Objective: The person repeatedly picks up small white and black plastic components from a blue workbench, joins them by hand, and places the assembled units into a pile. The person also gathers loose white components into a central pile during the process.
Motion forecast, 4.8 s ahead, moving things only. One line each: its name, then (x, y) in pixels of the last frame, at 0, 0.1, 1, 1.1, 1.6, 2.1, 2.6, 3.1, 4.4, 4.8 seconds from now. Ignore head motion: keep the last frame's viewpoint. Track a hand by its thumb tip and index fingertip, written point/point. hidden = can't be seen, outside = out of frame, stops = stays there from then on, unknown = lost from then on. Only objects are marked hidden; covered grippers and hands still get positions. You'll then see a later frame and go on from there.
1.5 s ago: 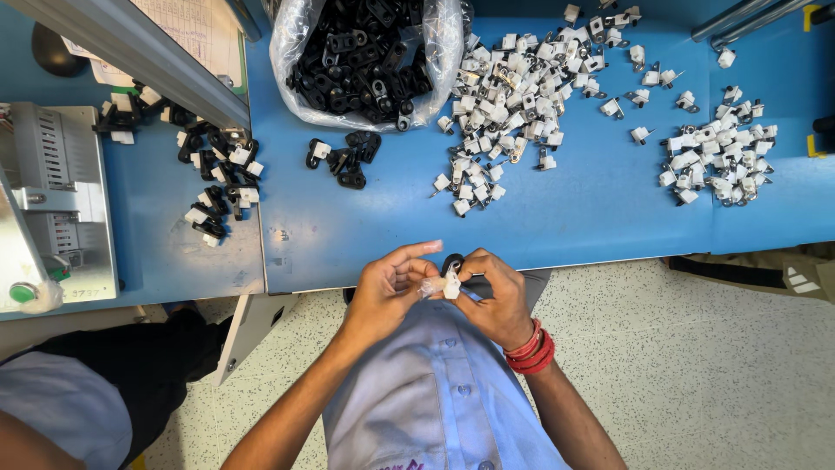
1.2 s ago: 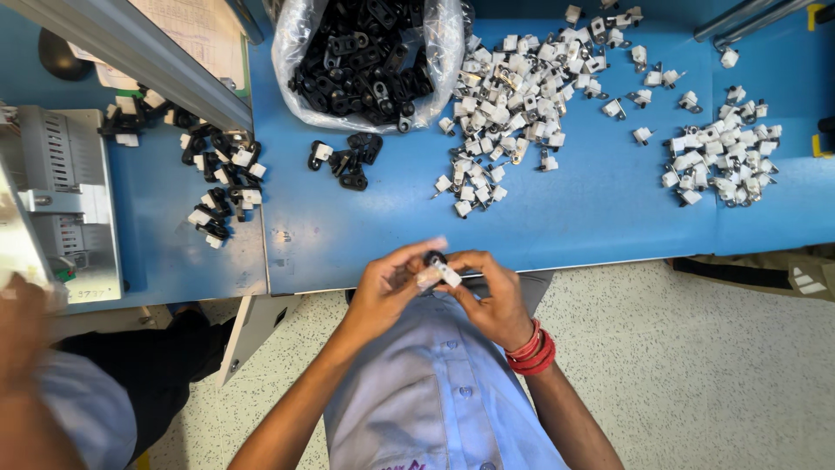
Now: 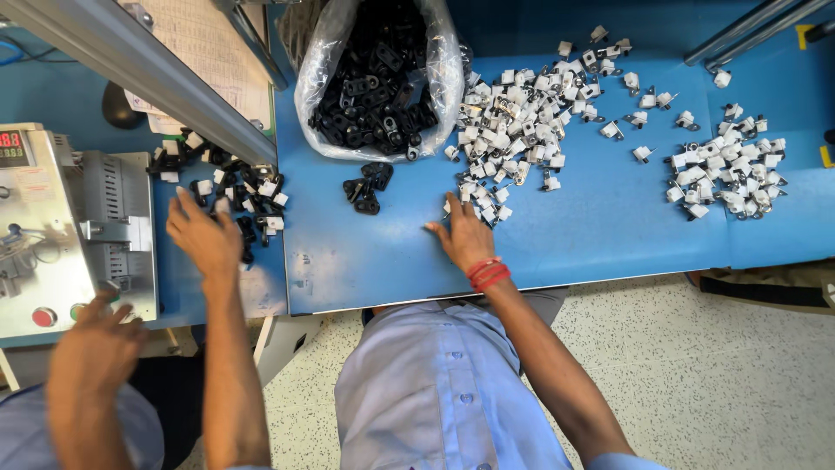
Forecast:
black oval plastic link: hidden hidden (425, 257) (434, 279) (464, 296) (460, 273) (462, 278) (466, 268) stops
white plastic clip with metal tab: (449, 206) (440, 212) (438, 250) (440, 264) (461, 279) (470, 279) (477, 276) (483, 274) (477, 288) (474, 289)
left hand: (223, 201)/(183, 180) (284, 206)/(260, 182) (422, 270)/(424, 243) (421, 268)/(428, 258) (448, 295)/(438, 284) (448, 285)/(456, 275) (441, 290)/(453, 280) (441, 275)/(455, 273) (463, 287)/(477, 271) (455, 275)/(466, 263)
right hand: (428, 222)/(450, 191) (421, 229)/(439, 206) (441, 262)/(443, 240) (444, 273)/(439, 253) (469, 288)/(459, 267) (461, 298)/(480, 271) (462, 294)/(493, 271) (471, 279)/(490, 268) (465, 319)/(489, 283) (459, 314)/(484, 281)

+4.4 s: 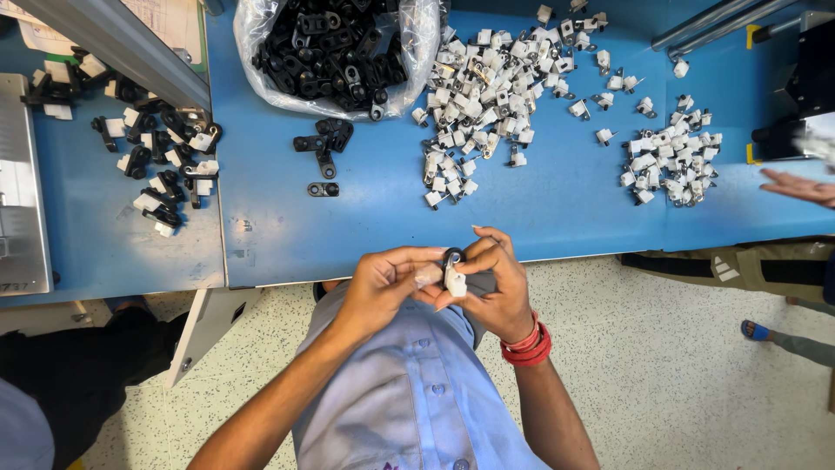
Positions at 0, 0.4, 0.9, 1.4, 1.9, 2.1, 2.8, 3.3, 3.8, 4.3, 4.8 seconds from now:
black oval plastic link: (453, 258) (445, 258) (432, 262) (106, 226) stops
white plastic clip with metal tab: (454, 279) (449, 281) (445, 262) (96, 234) stops
black oval plastic link: (322, 189) (322, 189) (322, 189) (322, 189) (322, 189) (322, 189) (383, 237) (409, 304) (430, 266) (444, 272) (444, 274)
white plastic clip with metal tab: hidden hidden hidden hidden hidden hidden (433, 251) (430, 299) (438, 267) (448, 282) (453, 283)
left hand: (432, 272)/(446, 254) (424, 260)/(436, 246) (418, 251)/(429, 245) (309, 224)/(287, 202) (194, 189)/(185, 175) (152, 165)/(121, 130) (380, 232)/(384, 215) (397, 274)/(429, 291) (425, 282)/(419, 264) (438, 278)/(441, 286) (433, 288)/(434, 283)
right hand: (435, 307)/(461, 269) (428, 301)/(457, 267) (448, 271)/(444, 245) (816, 343)/(801, 365) (528, 252)/(511, 236) (438, 227)/(423, 205) (432, 256)/(442, 244) (440, 302)/(433, 295) (442, 275)/(442, 251) (435, 294)/(451, 270) (433, 299)/(458, 277)

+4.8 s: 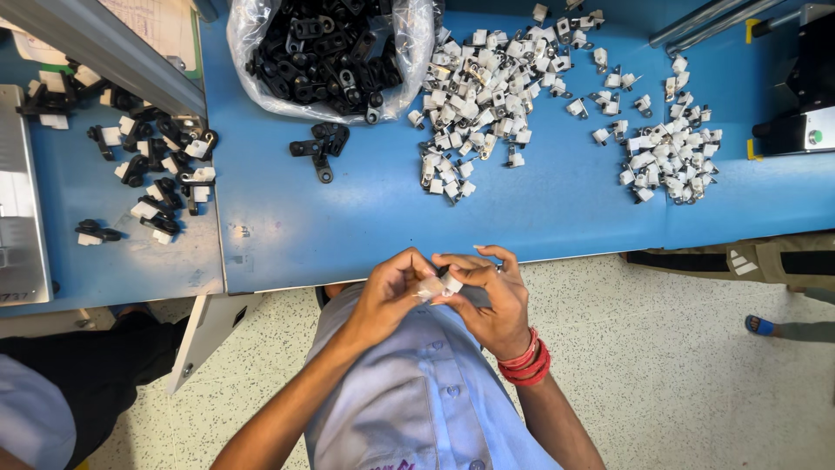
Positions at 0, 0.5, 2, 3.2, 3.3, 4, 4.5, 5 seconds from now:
black oval plastic link: (441, 273) (436, 275) (410, 278) hidden hidden hidden hidden hidden
white plastic clip with metal tab: (451, 282) (454, 285) (420, 299) hidden hidden hidden hidden hidden
small bunch of white clips: hidden hidden hidden (414, 182) (406, 193) (400, 194) (426, 198) (426, 198)
left hand: (432, 287)/(433, 282) (426, 281)/(430, 277) (407, 302)/(416, 274) (321, 165)/(311, 140) (336, 158)/(321, 133) (320, 188)/(311, 174) (303, 182)/(294, 164) (339, 170)/(338, 149)
right hand: (432, 298)/(456, 276) (438, 285)/(458, 272) (406, 317)/(422, 283) (408, 193)/(414, 175) (407, 207)/(404, 187) (399, 210)/(409, 179) (377, 235)/(376, 221) (369, 232)/(361, 223)

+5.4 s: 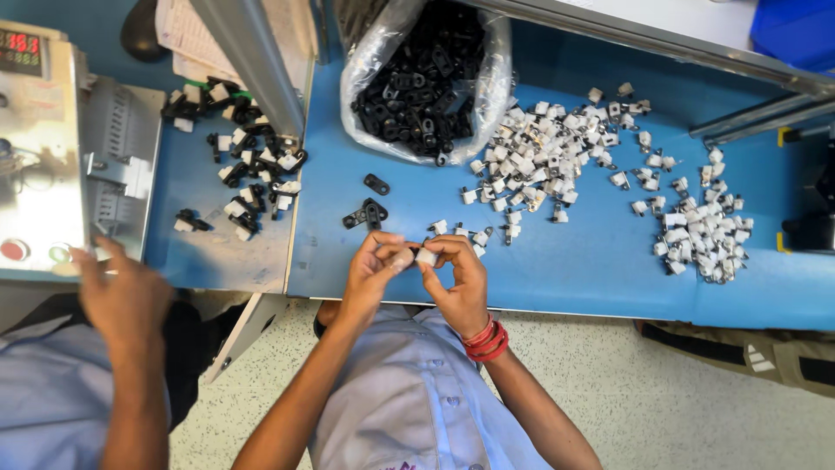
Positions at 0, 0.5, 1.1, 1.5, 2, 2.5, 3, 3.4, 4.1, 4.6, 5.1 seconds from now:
black oval plastic link: (414, 253) (433, 318) (456, 292) (452, 290) (470, 301) (480, 295) (467, 298) (464, 298) (463, 288) hidden hidden
white plastic clip with metal tab: (427, 257) (462, 313) (468, 294) (462, 302) (482, 305) (494, 306) (471, 323) (467, 321) (468, 307) hidden hidden
black oval plastic link: (372, 218) (372, 218) (372, 218) (372, 218) (372, 218) (372, 218) (372, 218) (372, 218) (372, 218) (372, 218) (401, 238)
white plastic clip with metal tab: (440, 227) (440, 227) (440, 227) (440, 227) (440, 227) (440, 227) (440, 227) (440, 227) (440, 227) (440, 227) (414, 275)
left hand: (403, 256)/(399, 240) (440, 296)/(453, 303) (452, 310)/(445, 293) (445, 306)/(444, 284) (442, 304)/(454, 299) (448, 296)/(462, 298) (454, 300)/(459, 298) (449, 305)/(458, 295) (440, 302)/(451, 279) (279, 210)/(265, 180) (382, 240)/(381, 222)
right hand: (422, 267)/(431, 248) (459, 321)/(468, 306) (470, 305)/(472, 285) (459, 317)/(467, 286) (466, 314)/(497, 303) (474, 305)/(499, 296) (454, 333)/(476, 308) (444, 339)/(471, 309) (450, 314)/(471, 292) (449, 256)/(462, 227) (413, 279)/(411, 272)

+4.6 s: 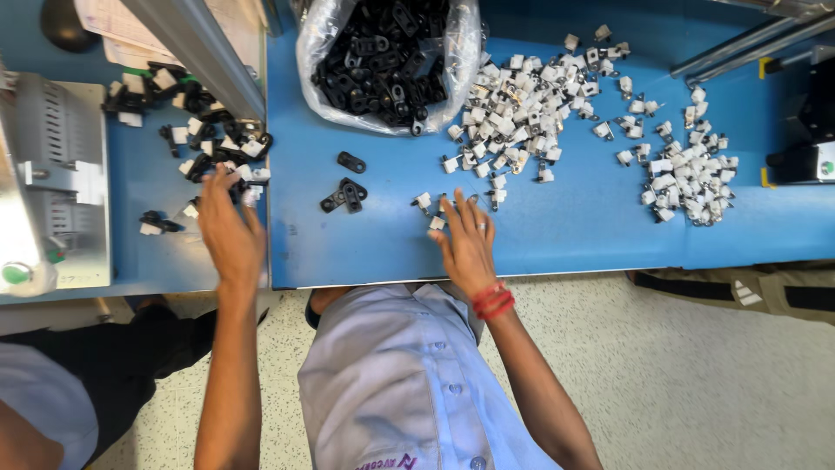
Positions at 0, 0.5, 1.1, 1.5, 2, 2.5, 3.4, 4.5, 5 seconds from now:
black oval plastic link: (351, 197) (383, 217) (422, 241) (433, 273) (426, 291) (432, 263) (446, 267) (443, 275) (454, 267)
white plastic clip with metal tab: (423, 200) (398, 253) (441, 245) (443, 259) (439, 283) (445, 266) (454, 274) (449, 299) (458, 289)
left hand: (248, 198)/(227, 168) (361, 220)/(359, 201) (421, 258)/(420, 227) (415, 268)/(421, 252) (419, 272)/(418, 282) (424, 275)/(418, 257) (425, 273)/(435, 272) (424, 279)/(432, 270) (437, 285)/(445, 264)
right hand: (433, 230)/(443, 198) (399, 257)/(395, 250) (432, 254)/(441, 237) (442, 270)/(445, 252) (443, 290)/(437, 276) (438, 280)/(441, 250) (443, 276)/(466, 263) (426, 322)/(450, 288) (433, 316)/(456, 279)

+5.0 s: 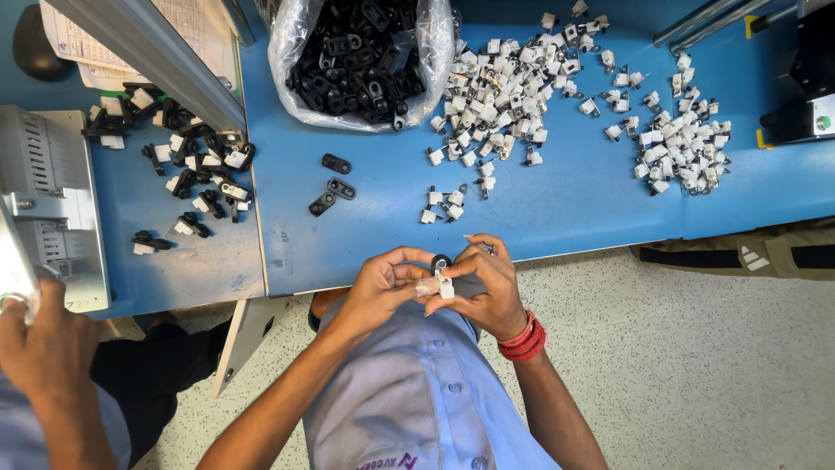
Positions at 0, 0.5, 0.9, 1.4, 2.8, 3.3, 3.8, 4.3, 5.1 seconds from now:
black oval plastic link: (440, 264) (422, 263) hidden hidden hidden hidden hidden hidden hidden
white plastic clip with metal tab: (445, 286) (437, 265) hidden hidden hidden hidden hidden hidden hidden
black oval plastic link: (321, 204) (321, 204) (321, 204) (322, 211) (417, 266) (442, 264) (453, 272) (438, 270) (455, 269)
white plastic clip with metal tab: (428, 217) (428, 217) (428, 217) (426, 216) (430, 268) (446, 277) (461, 291) (451, 297) (457, 293)
left hand: (429, 283)/(435, 262) (410, 270)/(423, 249) (207, 218)/(194, 192) (314, 228)/(322, 201) (407, 278)/(404, 261) (419, 283)/(423, 279) (422, 286)/(425, 278) (424, 274)/(426, 277) (426, 289)/(438, 271)
right hand: (425, 314)/(446, 275) (428, 280)/(431, 253) (430, 240)/(431, 215) (426, 223)/(422, 210) (427, 280)/(423, 245) (433, 286)/(449, 270) (449, 290)/(470, 284) (424, 323)/(446, 287) (432, 317)/(458, 286)

